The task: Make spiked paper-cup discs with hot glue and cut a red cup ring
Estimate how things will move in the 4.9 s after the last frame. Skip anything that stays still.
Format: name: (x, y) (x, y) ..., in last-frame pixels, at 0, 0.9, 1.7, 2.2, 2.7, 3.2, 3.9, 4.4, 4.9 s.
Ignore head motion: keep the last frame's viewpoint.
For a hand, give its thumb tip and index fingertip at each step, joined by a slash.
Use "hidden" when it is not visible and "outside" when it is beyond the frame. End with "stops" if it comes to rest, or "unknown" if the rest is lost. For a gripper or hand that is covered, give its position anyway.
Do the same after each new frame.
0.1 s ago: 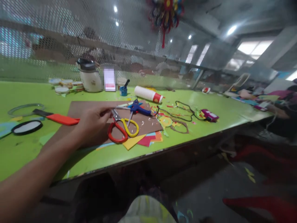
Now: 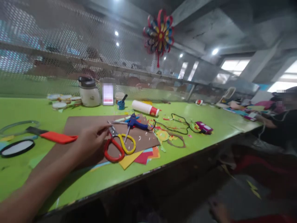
tall stack of paper cups: (145, 108) (141, 108) (94, 109) (102, 106) (102, 104) (93, 113) (107, 112) (107, 114) (91, 109)
red and white paper cup: hidden hidden hidden hidden hidden (125, 59) (134, 128) (138, 139) (138, 139)
left hand: (111, 131)/(114, 129) (109, 136)/(116, 134) (109, 109)/(98, 97) (119, 116)/(108, 100) (120, 116)/(111, 92) (105, 104)/(95, 92) (115, 108)/(109, 100) (113, 110)/(109, 102) unknown
right hand: (211, 187)/(215, 189) (139, 108)/(140, 105) unknown

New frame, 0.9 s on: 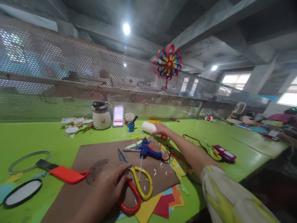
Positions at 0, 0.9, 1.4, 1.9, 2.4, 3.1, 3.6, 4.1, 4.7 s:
tall stack of paper cups: (153, 129) (121, 155) (129, 148) (130, 150) (118, 158) (129, 150) (129, 151) (113, 146) (93, 140)
red and white paper cup: hidden hidden hidden hidden (156, 100) (151, 159) (160, 179) (160, 179) (133, 199)
left hand: (126, 171)/(132, 166) (135, 150)/(120, 132) (143, 156)/(130, 134) (145, 158)/(134, 127) (130, 144)/(117, 126) (137, 144)/(128, 130) (134, 145)/(127, 131) unknown

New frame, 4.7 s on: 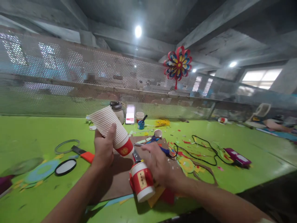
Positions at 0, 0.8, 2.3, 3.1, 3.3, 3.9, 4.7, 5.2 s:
tall stack of paper cups: (113, 131) (94, 123) (156, 113) (149, 110) stops
red and white paper cup: (142, 181) (125, 163) hidden hidden (122, 160) (125, 157) (129, 162) (127, 159)
small white cut cup bottom: (158, 134) (158, 134) (158, 134) (158, 134) (158, 134) (157, 121) hidden hidden
left hand: (115, 124)/(109, 123) (98, 118)/(89, 119) unknown
right hand: (143, 158)/(138, 152) (114, 165)/(119, 160) (156, 113)/(156, 111) (145, 113)/(146, 112) (152, 118)/(152, 117) (155, 120)/(155, 118) (131, 111)/(132, 109) (135, 110)/(137, 108)

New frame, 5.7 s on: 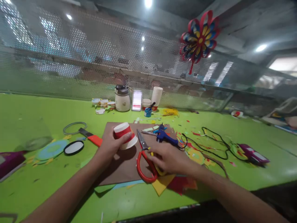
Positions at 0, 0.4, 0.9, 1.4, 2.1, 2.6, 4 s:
red and white paper cup: (125, 136) (125, 135) (124, 138) (122, 133) (115, 130) (116, 131) (124, 134)
scissors with red and yellow handles: (148, 156) (147, 155) (159, 149) (160, 153) (160, 158) (158, 163) (159, 164)
left hand: (132, 133)/(125, 127) (130, 130)/(127, 129) (128, 129)/(127, 132) (123, 129)/(122, 123) (113, 123)/(115, 122) (112, 123)/(117, 123) (122, 137)/(123, 120)
right hand: (149, 158)/(150, 160) (152, 167)/(149, 160) (157, 156)/(156, 144) (160, 151)/(159, 153) (165, 174)/(160, 176) (164, 184)/(149, 168) (158, 163)/(146, 165)

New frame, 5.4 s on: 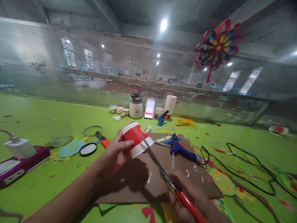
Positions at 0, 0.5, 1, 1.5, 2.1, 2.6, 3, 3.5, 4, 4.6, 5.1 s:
red and white paper cup: (137, 139) (137, 140) (137, 141) (140, 143) (141, 143) (143, 145) (144, 145) (143, 144) (142, 139) (142, 138) (142, 134)
scissors with red and yellow handles: (171, 185) (170, 184) (170, 186) (170, 184) (170, 185) (171, 185) (169, 182) (176, 180) (182, 174) (185, 173) (183, 169)
left hand: (137, 141)/(138, 125) (135, 141)/(137, 125) (135, 142)/(138, 126) (138, 143)/(137, 126) (140, 146)/(138, 125) (143, 148)/(141, 129) (135, 135)/(140, 131) (133, 141)/(135, 132) (133, 140)/(135, 128) (137, 148)/(137, 133) (136, 143)/(138, 125)
right hand: (169, 180)/(156, 178) (168, 186)/(157, 181) (168, 200)/(158, 184) (166, 200)/(158, 184) (170, 196)/(157, 184) (169, 198)/(158, 184) (167, 205)/(162, 182) (173, 196)/(168, 187) (178, 191)/(172, 171) (185, 195)/(176, 170) (181, 186)/(176, 167)

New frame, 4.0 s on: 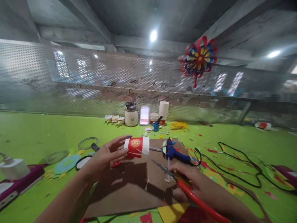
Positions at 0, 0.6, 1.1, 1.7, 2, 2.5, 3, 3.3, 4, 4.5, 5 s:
red and white paper cup: (137, 147) (138, 147) (137, 143) (139, 146) (141, 149) (144, 152) (143, 152) (143, 149) (142, 145) (141, 145) (140, 143)
scissors with red and yellow handles: (176, 178) (179, 176) (177, 172) (178, 172) (178, 173) (182, 177) (179, 174) (175, 171) (173, 174) (172, 173) (169, 179)
left hand: (129, 149)/(131, 137) (133, 157)/(132, 142) (132, 152)/(134, 134) (137, 153)/(137, 140) (136, 153)/(137, 142) (139, 158)/(140, 143) (142, 158)/(138, 143) (140, 156)/(138, 143) (139, 152)/(137, 139) (138, 153)/(137, 139) (138, 150)/(132, 137)
right hand: (174, 195)/(167, 176) (180, 197)/(172, 175) (176, 189)/(171, 171) (174, 190)/(171, 166) (177, 194)/(172, 168) (183, 205)/(173, 173) (176, 198)/(171, 170) (179, 186)/(172, 167) (169, 195)/(168, 170) (169, 196)/(168, 170) (164, 204)/(167, 180)

